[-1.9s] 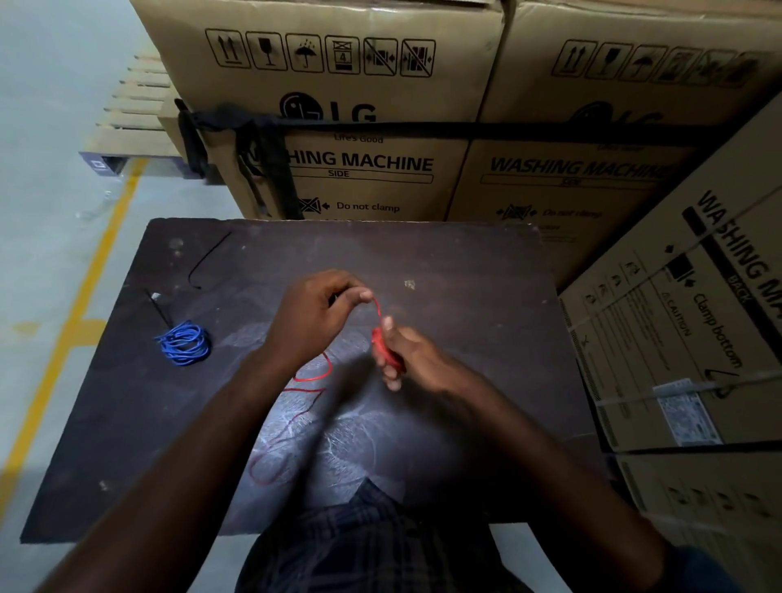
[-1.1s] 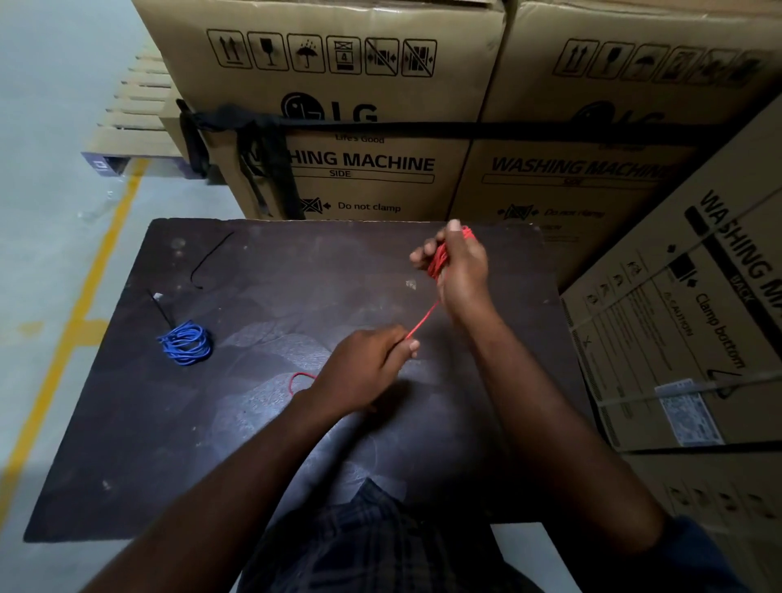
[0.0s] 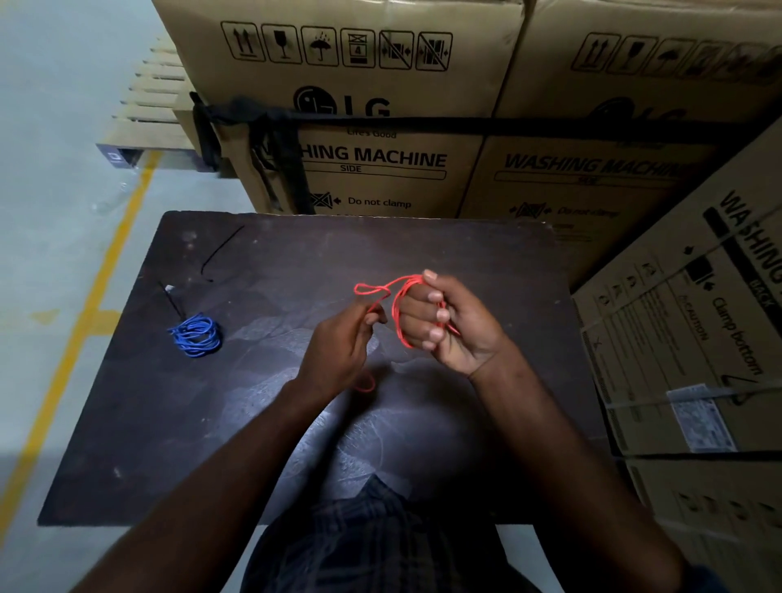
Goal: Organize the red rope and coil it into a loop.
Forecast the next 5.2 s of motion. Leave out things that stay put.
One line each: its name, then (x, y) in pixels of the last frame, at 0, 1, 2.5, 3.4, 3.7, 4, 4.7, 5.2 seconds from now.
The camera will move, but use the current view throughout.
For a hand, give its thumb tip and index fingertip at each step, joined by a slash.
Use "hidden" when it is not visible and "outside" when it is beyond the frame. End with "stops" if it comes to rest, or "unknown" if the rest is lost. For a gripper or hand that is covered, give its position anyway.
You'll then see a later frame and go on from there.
red rope: (403, 300) (480, 256) (467, 243) (397, 379) (416, 328) (446, 274) (417, 354) (419, 324)
left hand: (370, 309)/(380, 311) (429, 342)/(432, 368) (405, 351)/(403, 372) (371, 268)/(371, 280) (382, 322)/(383, 336) (410, 351)/(412, 362) (393, 318)/(398, 329) (401, 303)/(415, 306)
right hand: (415, 276)/(430, 299) (509, 232)/(497, 233) (482, 210)/(465, 223) (386, 339)/(387, 380) (421, 280)/(413, 322) (465, 234)/(446, 252) (404, 321)/(417, 360) (405, 292)/(425, 338)

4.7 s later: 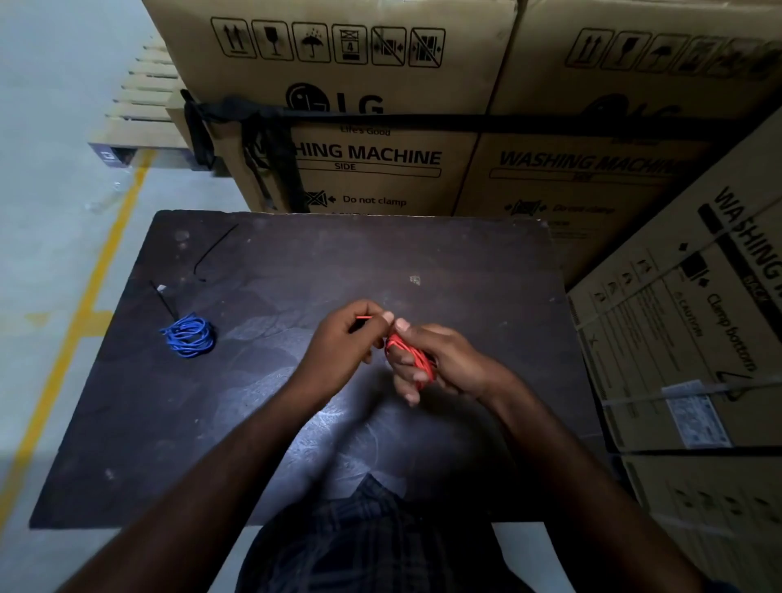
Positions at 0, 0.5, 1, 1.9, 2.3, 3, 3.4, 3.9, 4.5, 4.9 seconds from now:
red rope: (409, 353) (411, 323) (425, 308) (427, 305) (428, 295) (394, 296) (380, 296) (374, 291) (346, 300) (317, 292)
left hand: (386, 317)/(390, 328) (393, 301)/(407, 304) (416, 287)/(429, 290) (405, 292)/(417, 277) (418, 297)/(412, 261) (386, 289)/(388, 263) (369, 286)/(372, 262) (360, 279)/(360, 254) (337, 283)/(338, 270) (293, 270)/(292, 274)
right hand: (396, 320)/(410, 360) (397, 290)/(417, 337) (443, 272)/(413, 326) (469, 262)/(450, 286) (463, 260)/(443, 284) (403, 293)/(406, 285) (388, 298)/(384, 283) (382, 285)/(378, 256) (349, 279)/(340, 268) (322, 274)/(314, 271)

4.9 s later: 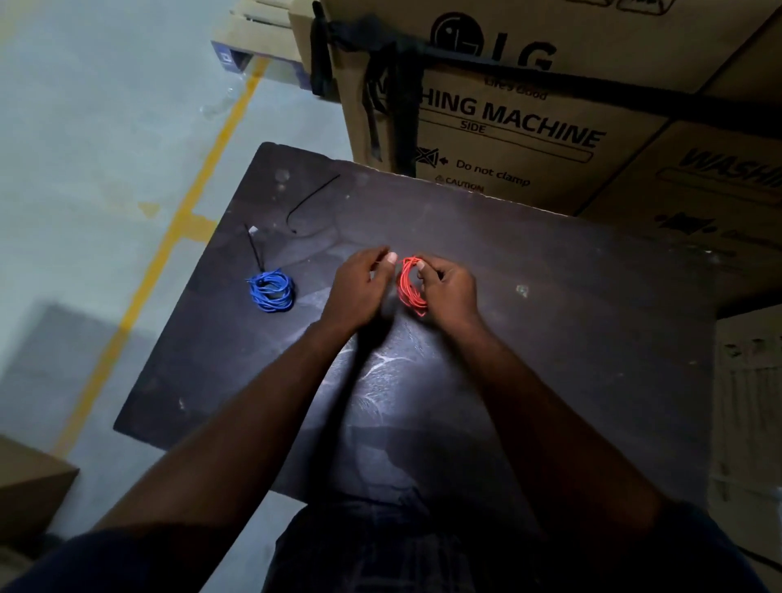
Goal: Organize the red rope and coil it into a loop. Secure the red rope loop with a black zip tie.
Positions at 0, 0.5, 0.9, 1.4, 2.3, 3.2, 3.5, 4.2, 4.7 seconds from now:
red rope: (411, 285) (394, 283) (402, 291) (414, 302) (454, 298) (467, 294) (458, 292) (458, 311) (442, 323)
black zip tie: (308, 198) (308, 198) (315, 191) (382, 258) (423, 307) (486, 264) (486, 257) (448, 269) (444, 275)
left hand: (393, 257)/(389, 256) (328, 229)/(323, 225) (321, 228)/(311, 228) (369, 291)/(369, 292) (403, 338)/(403, 329) (466, 300)/(454, 289) (458, 295)/(454, 286) (408, 255)/(425, 278) (444, 290)/(460, 292)
right hand: (422, 267)/(414, 259) (402, 264)/(394, 257) (409, 272)/(400, 267) (422, 283)/(412, 284) (469, 286)/(461, 278) (482, 286)/(477, 263) (473, 291)/(467, 263) (473, 301)/(468, 274) (458, 309)/(451, 279)

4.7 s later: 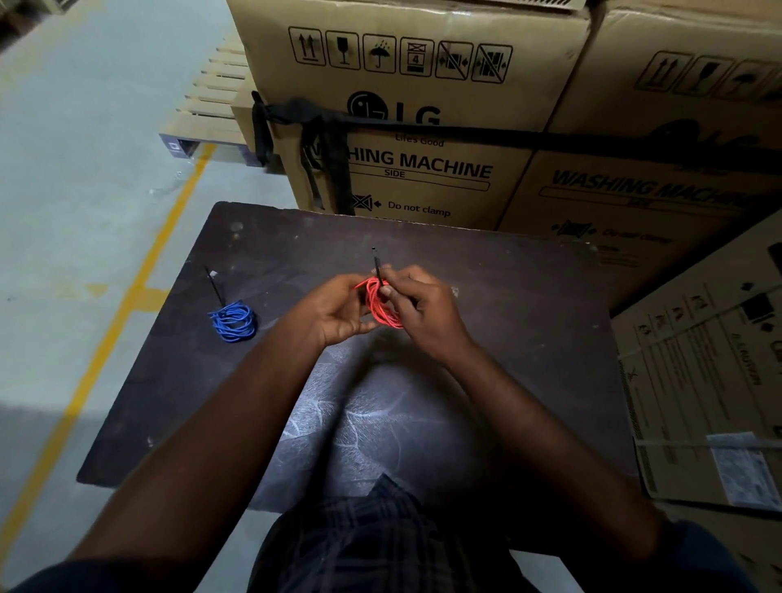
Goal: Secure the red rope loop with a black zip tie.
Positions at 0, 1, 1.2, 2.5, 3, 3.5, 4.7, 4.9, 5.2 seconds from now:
red rope: (380, 303) (395, 323) (407, 319) (439, 346) stops
black zip tie: (376, 268) (371, 288) (380, 304) (409, 322) (413, 330) stops
left hand: (379, 280)/(391, 278) (354, 252)/(362, 246) (371, 275)/(390, 272) (402, 296)/(418, 274) (407, 306)/(411, 291) (407, 300)/(413, 290) stops
right hand: (388, 286)/(380, 265) (398, 287)/(383, 287) (404, 278)/(392, 288) (407, 302)/(416, 325) (420, 305)/(430, 325) (421, 295)/(432, 319) (413, 305)/(423, 327) stops

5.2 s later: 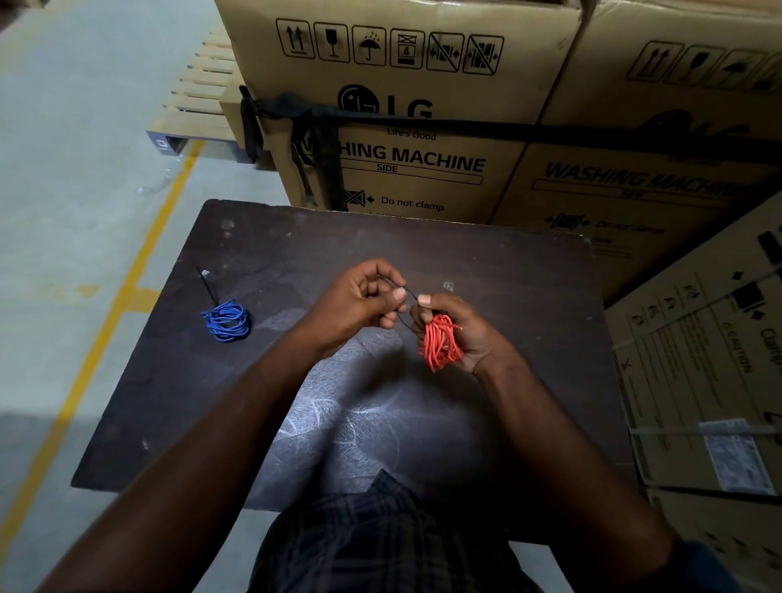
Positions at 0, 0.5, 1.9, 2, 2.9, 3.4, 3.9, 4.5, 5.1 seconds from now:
red rope: (441, 341) (437, 342) (415, 328) (413, 328) (428, 307) (430, 313) (413, 321) stops
black zip tie: (411, 328) (411, 323) (375, 295) (373, 295) (400, 300) (397, 296) (390, 296) (386, 290) (392, 281)
left hand: (402, 296)/(402, 287) (401, 290)/(396, 290) (349, 257)/(361, 271) (348, 253)/(358, 268) (357, 257)/(368, 264) (359, 249)/(370, 255) (350, 244)/(362, 251) (347, 231)/(358, 239) (351, 225)/(360, 234)
right hand: (411, 300)/(422, 321) (409, 301)/(419, 323) (414, 297)/(403, 296) (407, 296)/(398, 296) (439, 264)/(427, 290) (419, 273)/(424, 281) (425, 281)/(429, 289) (408, 283)/(407, 288) (414, 278)/(429, 283)

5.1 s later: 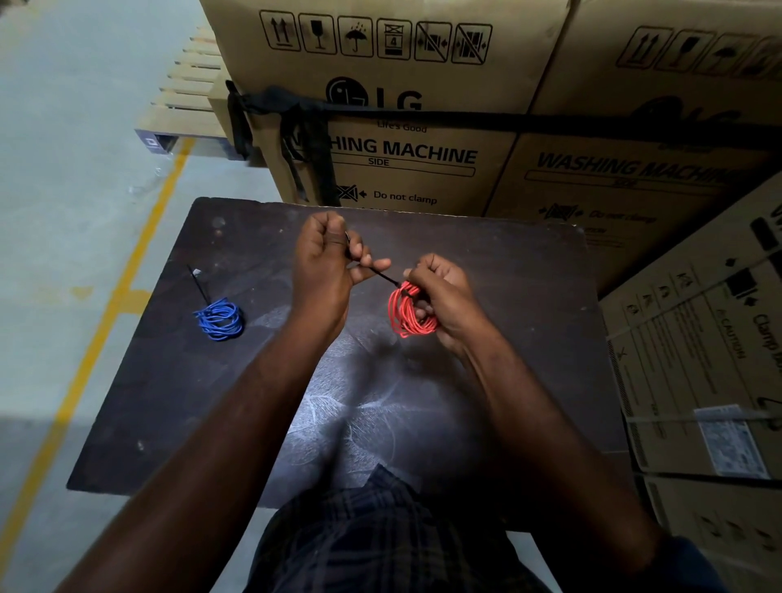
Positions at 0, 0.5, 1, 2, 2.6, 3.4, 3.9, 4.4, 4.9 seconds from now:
red rope: (408, 312) (408, 307) (381, 330) (400, 329) (396, 336) (359, 336) (331, 328) (282, 317) (271, 297)
black zip tie: (382, 275) (387, 273) (360, 272) (394, 263) (375, 267) (328, 279) (324, 269) (267, 273) (266, 254)
left hand: (338, 219)/(348, 229) (341, 215)/(352, 226) (346, 206)/(359, 216) (366, 246)/(368, 244) (387, 276)/(388, 288) (342, 286)/(343, 291) (332, 322)/(333, 326) (281, 308)/(282, 318) (262, 301)/(261, 299)
right hand: (405, 272)/(420, 276) (407, 270)/(430, 267) (369, 287)/(366, 296) (398, 293)/(400, 304) (387, 296)/(391, 313) (349, 303)/(355, 324) (334, 305)/(329, 313) (286, 309)/(289, 302) (288, 300)/(289, 289)

